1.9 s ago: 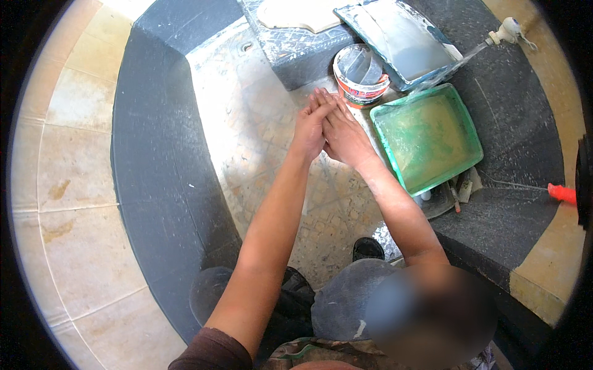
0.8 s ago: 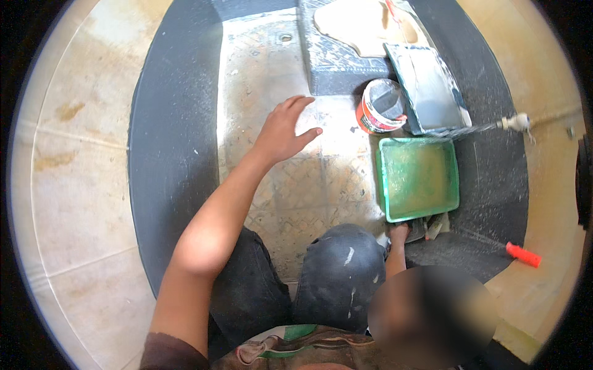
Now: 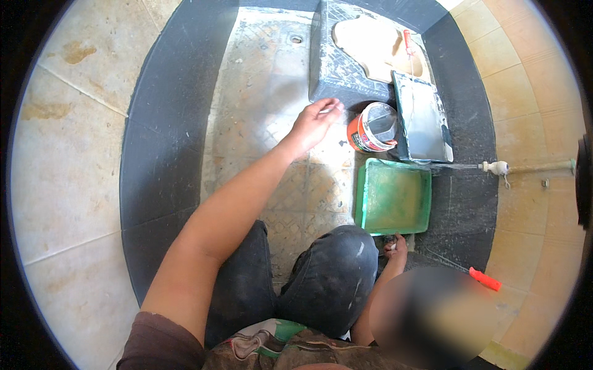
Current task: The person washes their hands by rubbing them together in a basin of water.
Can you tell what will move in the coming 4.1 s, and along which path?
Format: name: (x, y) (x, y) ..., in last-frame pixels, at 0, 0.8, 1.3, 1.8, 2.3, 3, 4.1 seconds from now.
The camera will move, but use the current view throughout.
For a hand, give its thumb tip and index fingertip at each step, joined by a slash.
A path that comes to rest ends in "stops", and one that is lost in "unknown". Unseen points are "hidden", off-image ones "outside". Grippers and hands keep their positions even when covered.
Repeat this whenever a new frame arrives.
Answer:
small white soap bar: (390, 247) (388, 114) (340, 107) (292, 104) (293, 103) hidden (382, 248)
left hand: (341, 107)/(337, 103) (316, 64)/(355, 76) (275, 61)/(309, 60) (271, 62)/(305, 53) (273, 60)/(308, 53) (318, 60)/(354, 61) (335, 94)/(348, 100)
right hand: (396, 232)/(393, 238) (365, 101)/(359, 92) (321, 59)/(322, 57) (306, 71)/(307, 61) (309, 58)/(317, 52) (345, 62)/(353, 50) (386, 235)/(384, 234)

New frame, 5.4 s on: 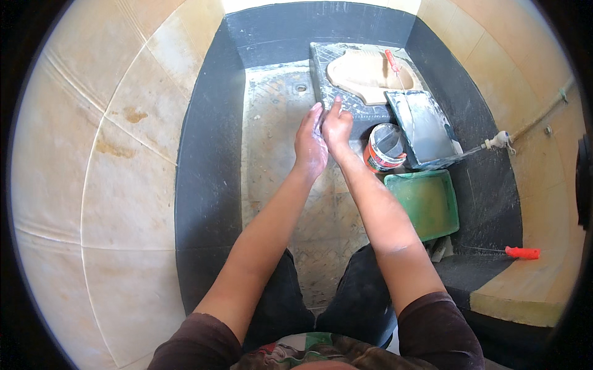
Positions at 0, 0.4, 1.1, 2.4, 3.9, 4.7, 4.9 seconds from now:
left hand: (313, 111)/(321, 103) (306, 110)/(314, 118) (294, 107)/(310, 115) (279, 94)/(301, 86) (282, 99)/(295, 94) (273, 99)/(286, 100) (275, 95)/(287, 95)
right hand: (337, 98)/(328, 120) (344, 98)/(321, 99) (340, 100)/(325, 102) (274, 156)/(272, 105) (273, 159)/(278, 108) (270, 156)/(269, 110) (271, 155)/(268, 114)

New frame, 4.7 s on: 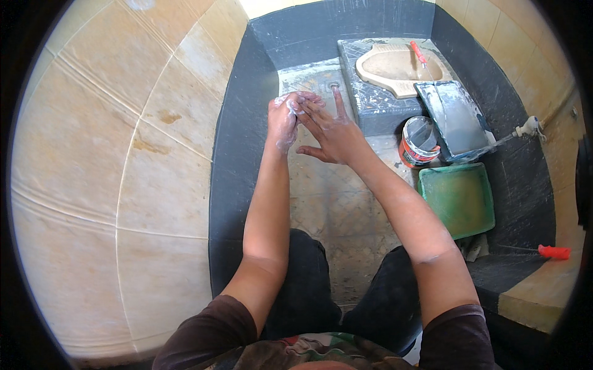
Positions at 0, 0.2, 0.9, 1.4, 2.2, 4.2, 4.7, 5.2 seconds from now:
left hand: (300, 95)/(312, 95) (300, 91)/(313, 91) (301, 102)/(312, 104) (327, 103)/(334, 96) (327, 95)/(337, 94) (317, 88)/(321, 76) (310, 83)/(326, 88) (335, 89)/(348, 85)
right hand: (300, 150)/(296, 105) (301, 148)/(295, 109) (323, 135)/(309, 116) (314, 147)/(325, 144) (318, 141)/(332, 141) (322, 118)/(321, 87) (321, 118)/(317, 87) (336, 98)/(343, 86)

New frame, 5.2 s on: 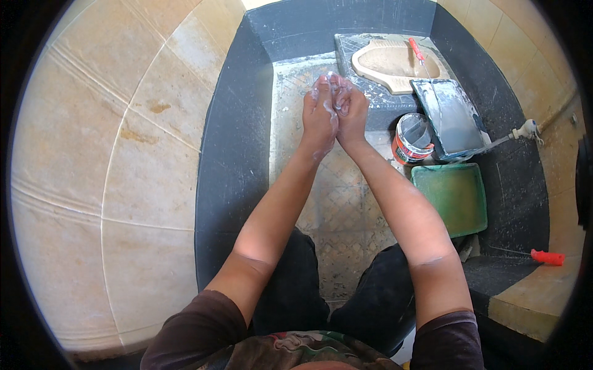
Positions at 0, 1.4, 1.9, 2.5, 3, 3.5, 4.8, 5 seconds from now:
left hand: (327, 81)/(341, 78) (322, 82)/(335, 89) (320, 77)/(334, 87) (335, 116)/(348, 105) (363, 144)/(352, 117) (321, 83)/(332, 87) (403, 142)/(411, 144) (404, 161)/(406, 163)
right hand: (328, 91)/(335, 78) (322, 92)/(329, 79) (322, 88)/(326, 80) (302, 130)/(305, 123) (328, 90)/(316, 101) (318, 90)/(307, 80) (402, 140)/(386, 140) (392, 158)/(381, 154)

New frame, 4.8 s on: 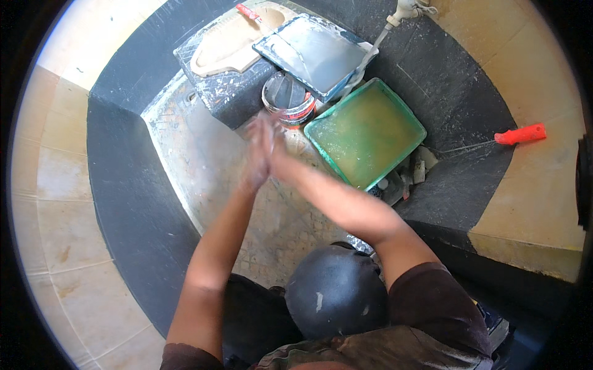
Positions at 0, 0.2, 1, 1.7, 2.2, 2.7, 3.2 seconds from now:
left hand: (259, 121)/(276, 113) (280, 135)/(291, 131) (288, 161)/(281, 160) (290, 166)/(288, 164) (298, 137)/(301, 139) (266, 142)/(277, 134) (329, 160)/(329, 169)
right hand: (268, 114)/(256, 124) (275, 136)/(264, 138) (325, 152)/(328, 153) (348, 184)/(350, 178) (342, 96)/(335, 97) (285, 132)/(286, 132) (371, 128)/(362, 133)

